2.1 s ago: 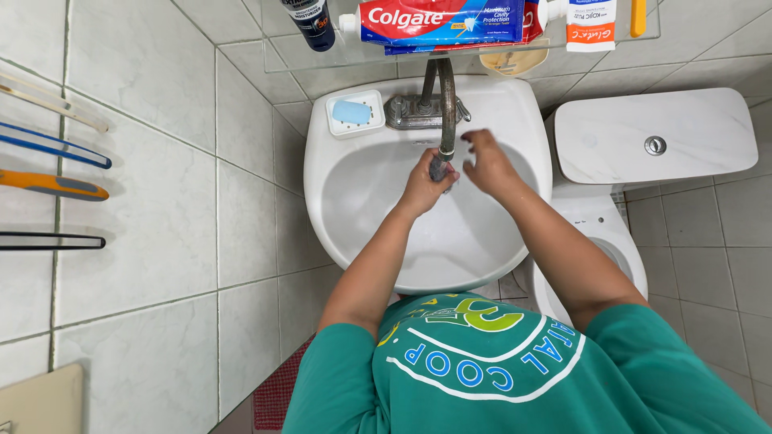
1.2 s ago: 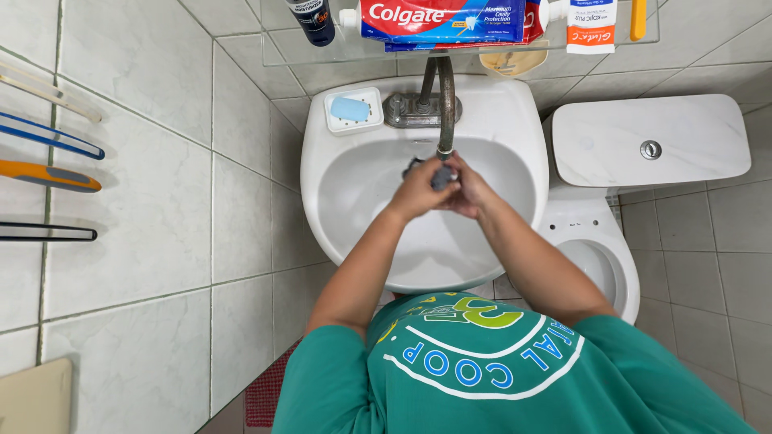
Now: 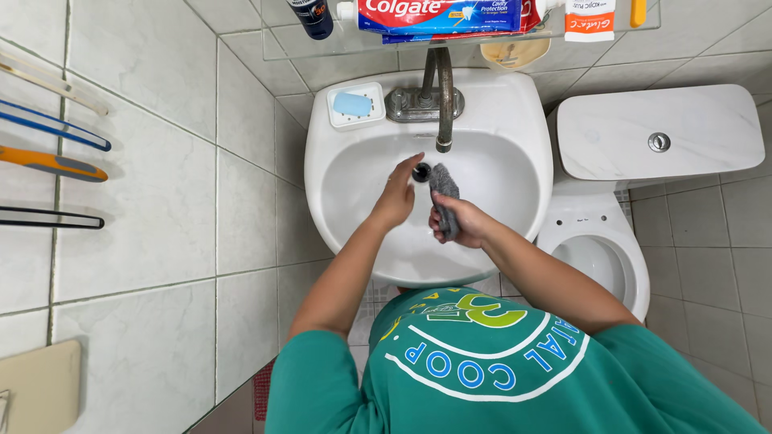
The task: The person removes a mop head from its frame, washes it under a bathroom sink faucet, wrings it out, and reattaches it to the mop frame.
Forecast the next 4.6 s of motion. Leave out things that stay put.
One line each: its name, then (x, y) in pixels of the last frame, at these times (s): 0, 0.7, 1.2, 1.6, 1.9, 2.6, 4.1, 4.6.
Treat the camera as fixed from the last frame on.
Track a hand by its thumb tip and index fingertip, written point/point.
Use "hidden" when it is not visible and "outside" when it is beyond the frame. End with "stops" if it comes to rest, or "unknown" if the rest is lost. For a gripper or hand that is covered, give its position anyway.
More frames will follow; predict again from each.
gray microfiber mop pad: (445, 199) (438, 195) (429, 179) (430, 180) (435, 180) (432, 174) (281, 292) (213, 356)
left hand: (420, 186)/(420, 156) (420, 197)/(419, 194) (433, 195)/(431, 200) (438, 194)/(435, 199) (444, 197)/(439, 200) (423, 161)/(416, 160) (268, 313)/(253, 297) (215, 398)/(212, 387)
right hand: (434, 194)/(439, 219) (440, 204)/(447, 200) (440, 172)/(441, 169) (436, 172)/(439, 169) (441, 174)/(444, 172) (431, 195)/(441, 186) (329, 297)/(302, 271) (184, 363)/(157, 320)

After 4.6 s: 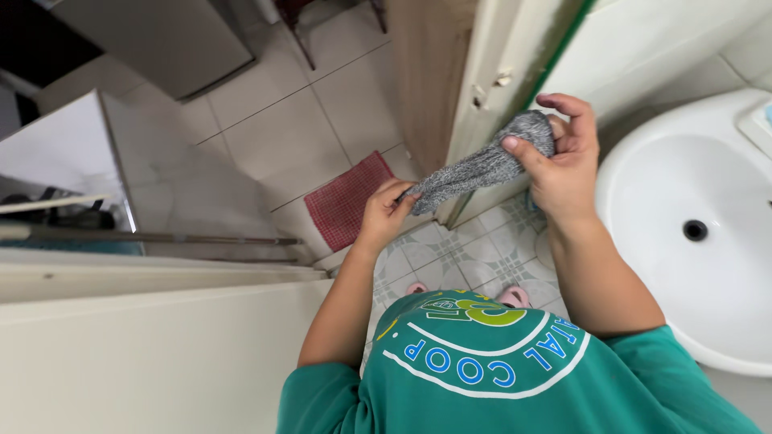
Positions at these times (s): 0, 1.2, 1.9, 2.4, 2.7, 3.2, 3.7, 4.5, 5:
gray microfiber mop pad: (485, 166) (356, 177) (366, 186) (359, 175) (363, 200) (369, 174) (368, 185) (353, 235) (378, 186)
left hand: (415, 197)/(418, 190) (326, 181)/(326, 182) (326, 186)/(324, 182) (353, 196)/(358, 188) (347, 190)/(345, 185) (369, 207)/(365, 193) (340, 203)/(339, 197) (362, 201)/(362, 205) (346, 166)/(356, 165)
right hand: (509, 143)/(541, 101) (369, 155)/(390, 142) (387, 147)/(396, 152) (396, 119)/(365, 137) (371, 172)/(362, 172) (378, 139)/(369, 139) (379, 154)/(379, 146) (382, 221)/(362, 166) (389, 144)/(395, 153)

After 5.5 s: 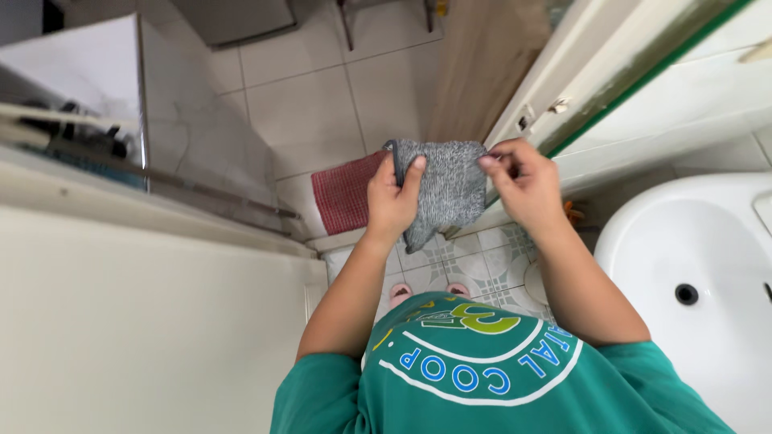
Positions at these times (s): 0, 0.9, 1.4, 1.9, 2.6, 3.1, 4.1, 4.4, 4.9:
gray microfiber mop pad: (444, 187) (506, 179) (438, 132) (428, 124) (444, 112) (440, 119) (445, 110) stops
left hand: (421, 161)/(419, 158) (497, 160)/(488, 160) (429, 112)/(426, 105) (429, 101)/(434, 95) (440, 98)/(430, 97) (443, 101)/(428, 100) (446, 89)/(451, 83) stops
right hand: (486, 157)/(494, 155) (685, 75)/outside (751, 64)/(739, 26) (706, 52)/outside (690, 81)/(757, 27) (669, 82)/(746, 49) (690, 57)/outside (691, 63)/outside (697, 68)/outside

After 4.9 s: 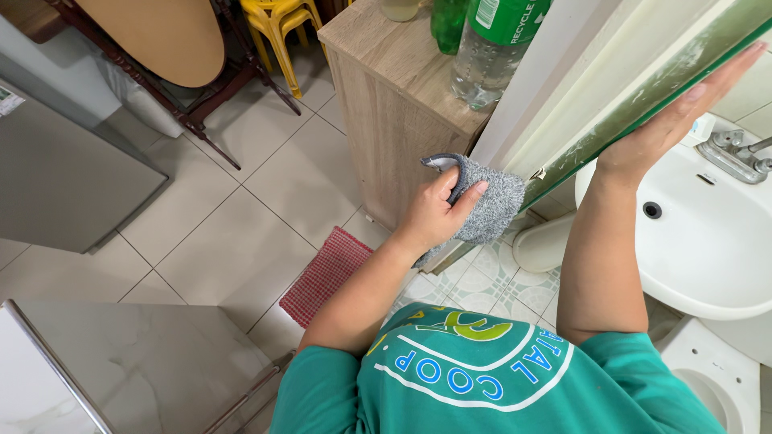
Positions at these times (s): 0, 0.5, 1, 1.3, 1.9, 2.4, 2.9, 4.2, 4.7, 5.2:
gray microfiber mop pad: (489, 204) (490, 205) (486, 205) (412, 185) (283, 247) (272, 285) (228, 249) (154, 341) (126, 366) (178, 390)
left hand: (483, 186)/(478, 177) (484, 186)/(480, 177) (477, 192)/(468, 191) (402, 170)/(394, 162) (260, 253)/(245, 228) (263, 309)/(249, 271) (204, 260)/(206, 265) (231, 308)/(217, 305) (208, 326)/(183, 408) (167, 427)/outside
right hand: (698, 96)/(743, 47) (690, 99)/(695, 43) (675, 108)/(673, 63) (646, 106)/(643, 72) (509, 198)/(520, 157) (264, 253)/(252, 245) (205, 223)/(209, 224) (120, 372)/(153, 406) (89, 399)/outside (186, 371)/(160, 417)

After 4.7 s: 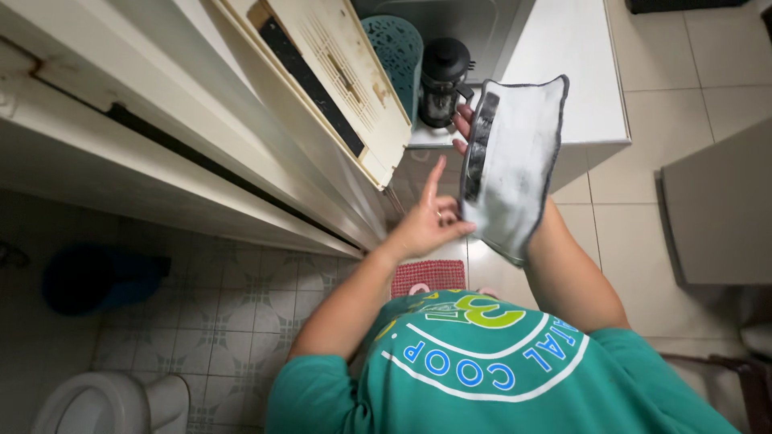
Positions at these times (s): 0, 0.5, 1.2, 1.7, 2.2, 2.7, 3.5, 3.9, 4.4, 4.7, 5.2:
gray microfiber mop pad: (513, 163) (440, 181) (429, 190) (537, 237) (746, 382) outside outside outside outside outside outside
cream flat mop frame with metal pole: (332, 75) (332, 75) (328, 78) (558, 140) outside outside outside outside outside outside outside
left hand: (470, 229)/(442, 163) (413, 162)/(413, 141) (313, 122)/(307, 120) (494, 193)/(496, 177) (717, 291)/(718, 278) outside outside outside unknown
right hand: (519, 127)/(487, 109) (452, 192)/(445, 152) (436, 160)/(431, 145) (564, 208)/(565, 186) outside outside outside outside outside outside outside

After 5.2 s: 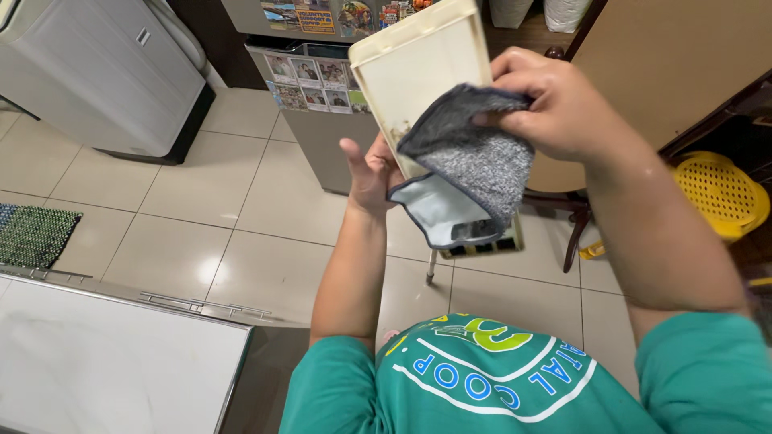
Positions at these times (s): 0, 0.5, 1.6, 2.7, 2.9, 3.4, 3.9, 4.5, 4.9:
gray microfiber mop pad: (464, 166) (529, 184) (530, 126) (550, 123) (552, 114) (548, 126) (548, 148) (552, 140) (553, 139)
cream flat mop frame with metal pole: (425, 96) (469, 99) (484, 134) (483, 150) (492, 139) (481, 149) (503, 138) (515, 117) (521, 118)
left hand: (344, 143)/(411, 112) (432, 88)/(443, 82) (486, 133)/(500, 104) (485, 138)/(511, 104) (490, 139)/(517, 104) (484, 140)/(519, 97) (495, 148)/(533, 111) (508, 155)/(511, 138) (510, 156)/(514, 136)
right hand: (488, 128)/(474, 107) (576, 161)/(576, 134) (541, 49)/(561, 51) (595, 38)/(613, 29) (612, 27)/(636, 5) (616, 48)/(633, 44) (580, 82)/(602, 61) (573, 83)/(576, 79) (579, 85)/(582, 77)

